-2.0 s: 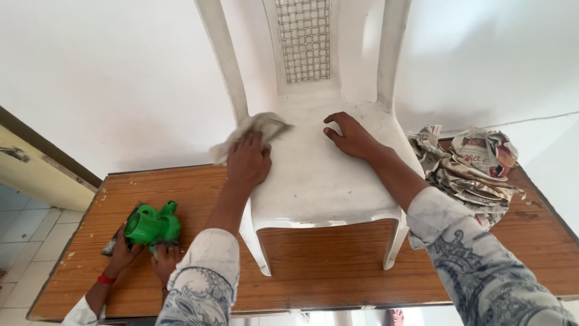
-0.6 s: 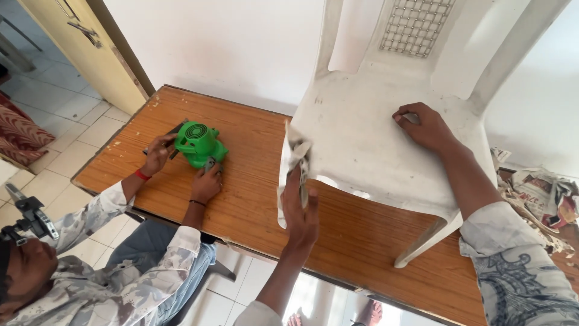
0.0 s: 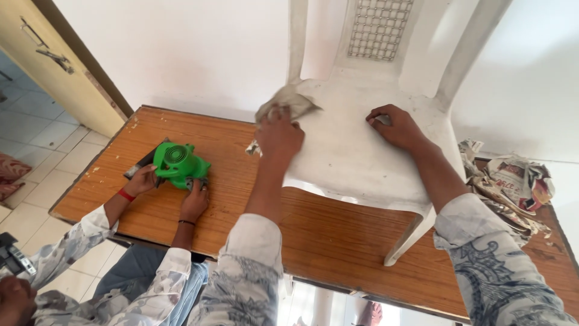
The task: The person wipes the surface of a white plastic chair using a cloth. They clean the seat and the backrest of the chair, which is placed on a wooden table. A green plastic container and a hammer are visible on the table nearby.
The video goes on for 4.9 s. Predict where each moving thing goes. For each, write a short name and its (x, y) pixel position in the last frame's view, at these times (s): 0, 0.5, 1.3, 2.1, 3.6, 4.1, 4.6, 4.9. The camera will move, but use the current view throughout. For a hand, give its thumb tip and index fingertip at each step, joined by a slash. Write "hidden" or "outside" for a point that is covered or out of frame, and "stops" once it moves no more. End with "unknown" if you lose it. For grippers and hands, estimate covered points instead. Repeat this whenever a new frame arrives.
beige wiping cloth: (286, 107) (290, 145) (369, 147) (306, 88) (375, 124) (368, 161) (417, 167) (334, 185)
left hand: (294, 122)/(284, 104) (313, 158)/(298, 137) (402, 165)/(393, 144) (338, 105)/(310, 86) (326, 110)/(320, 93) (312, 113)/(308, 97) (323, 116)/(310, 101) (320, 117)/(313, 108)
right hand: (370, 122)/(372, 116) (376, 124)/(374, 119) (380, 116)/(377, 117) (375, 120)/(374, 124) (376, 107)/(385, 96) (333, 176)/(320, 153) (373, 163)/(386, 153) (305, 200)/(307, 163)

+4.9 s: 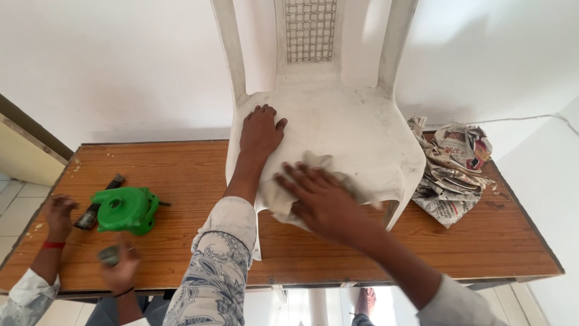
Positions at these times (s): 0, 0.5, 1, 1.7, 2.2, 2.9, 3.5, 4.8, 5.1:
beige wiping cloth: (312, 187) (369, 177) (377, 122) (363, 102) (343, 163) (316, 128) (320, 135) (276, 96) (275, 97)
left hand: (283, 122)/(274, 114) (284, 124)/(275, 120) (285, 121)/(276, 117) (283, 119)/(275, 115) (277, 118)/(278, 118) (279, 108)/(276, 111) (302, 116)/(291, 97) (286, 100)/(268, 81) (285, 103)/(257, 86)
right hand: (287, 209)/(281, 171) (334, 192)/(328, 166) (362, 123)/(360, 104) (351, 107)/(360, 91) (332, 185)/(325, 158) (314, 141)/(314, 125) (342, 146)/(340, 132) (362, 119)/(358, 120) (365, 116)/(361, 116)

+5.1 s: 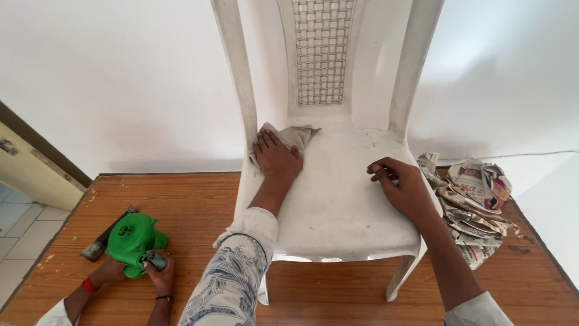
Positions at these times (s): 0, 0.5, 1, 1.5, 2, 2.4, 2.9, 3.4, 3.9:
beige wiping cloth: (284, 141) (272, 179) (276, 224) (260, 273) (258, 230) (248, 246) (254, 218) (245, 251) (373, 227)
left hand: (293, 147)/(266, 130) (276, 184)/(256, 161) (286, 245)/(287, 222) (272, 294)/(254, 269) (260, 253)/(257, 231) (250, 259)/(253, 252) (249, 238)/(239, 229) (255, 266)/(247, 254) (387, 243)/(372, 209)

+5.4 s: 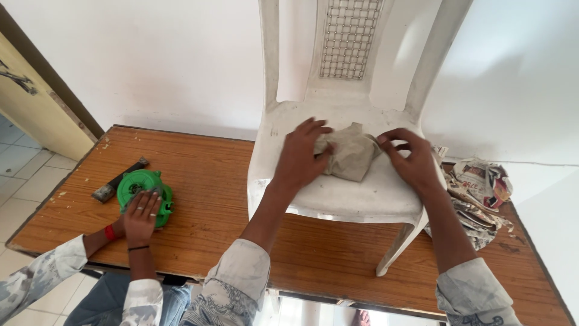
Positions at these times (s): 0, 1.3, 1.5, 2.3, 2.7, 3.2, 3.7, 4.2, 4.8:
beige wiping cloth: (348, 152) (377, 191) (397, 176) (394, 133) (392, 148) (359, 136) (387, 131) (407, 152) (355, 183)
left hand: (333, 150)/(332, 132) (312, 152)/(314, 145) (312, 155)/(316, 146) (321, 158)/(316, 151) (314, 155)/(318, 151) (315, 158)/(319, 149) (315, 159)/(318, 144) (310, 162)/(314, 131) (322, 141)/(329, 120)
right hand: (382, 143)/(381, 140) (335, 209)/(337, 179) (367, 185)/(368, 166) (366, 140)/(372, 121) (368, 163)/(371, 143) (338, 154)/(336, 136) (354, 141)/(358, 123) (389, 159)/(392, 139) (398, 152)/(391, 143)

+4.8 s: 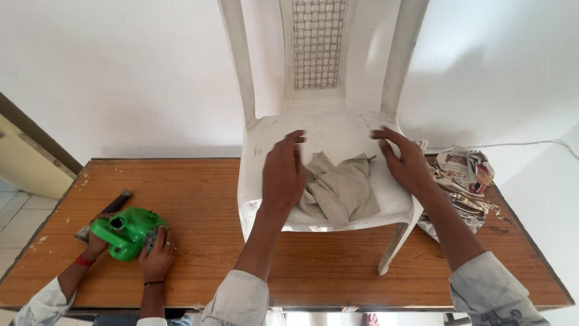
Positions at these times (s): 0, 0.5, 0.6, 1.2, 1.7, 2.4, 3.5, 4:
beige wiping cloth: (337, 188) (263, 147) (266, 152) (268, 139) (317, 128) (304, 117) (356, 125) (280, 135)
left hand: (297, 153)/(301, 132) (286, 154)/(258, 138) (288, 158)/(263, 137) (281, 148)/(270, 131) (334, 135)/(316, 117) (325, 127)/(303, 106) (369, 132)/(350, 111) (295, 142)/(272, 121)
right hand: (373, 152)/(365, 145) (374, 150)/(369, 144) (372, 150)/(368, 138) (371, 153)/(369, 144) (368, 152)/(369, 151) (377, 148)/(377, 149) (388, 143)/(386, 137) (385, 146)/(383, 144)

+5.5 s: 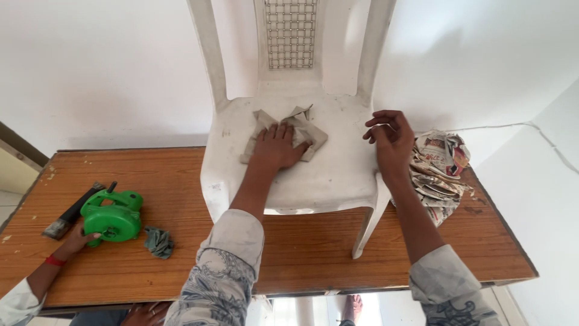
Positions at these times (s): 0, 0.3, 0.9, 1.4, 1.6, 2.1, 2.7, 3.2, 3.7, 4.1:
beige wiping cloth: (285, 134) (334, 169) (329, 184) (343, 171) (346, 161) (349, 157) (357, 144) (302, 166) (337, 103) (282, 124)
left hand: (309, 144)/(291, 122) (361, 182)/(342, 153) (263, 144)/(250, 132) (264, 146)/(251, 134) (262, 145)/(251, 136) (262, 146)/(255, 140) (262, 144)/(260, 137) (254, 142)/(262, 129) (258, 131)/(267, 123) (266, 116)/(258, 99)
right hand: (376, 127)/(374, 116) (365, 127)/(364, 120) (323, 148)/(329, 154) (333, 170)/(339, 152) (335, 158)/(346, 144) (340, 148)/(356, 129) (354, 139)/(362, 120) (294, 166)/(300, 138) (332, 103)/(327, 88) (280, 133)/(273, 125)

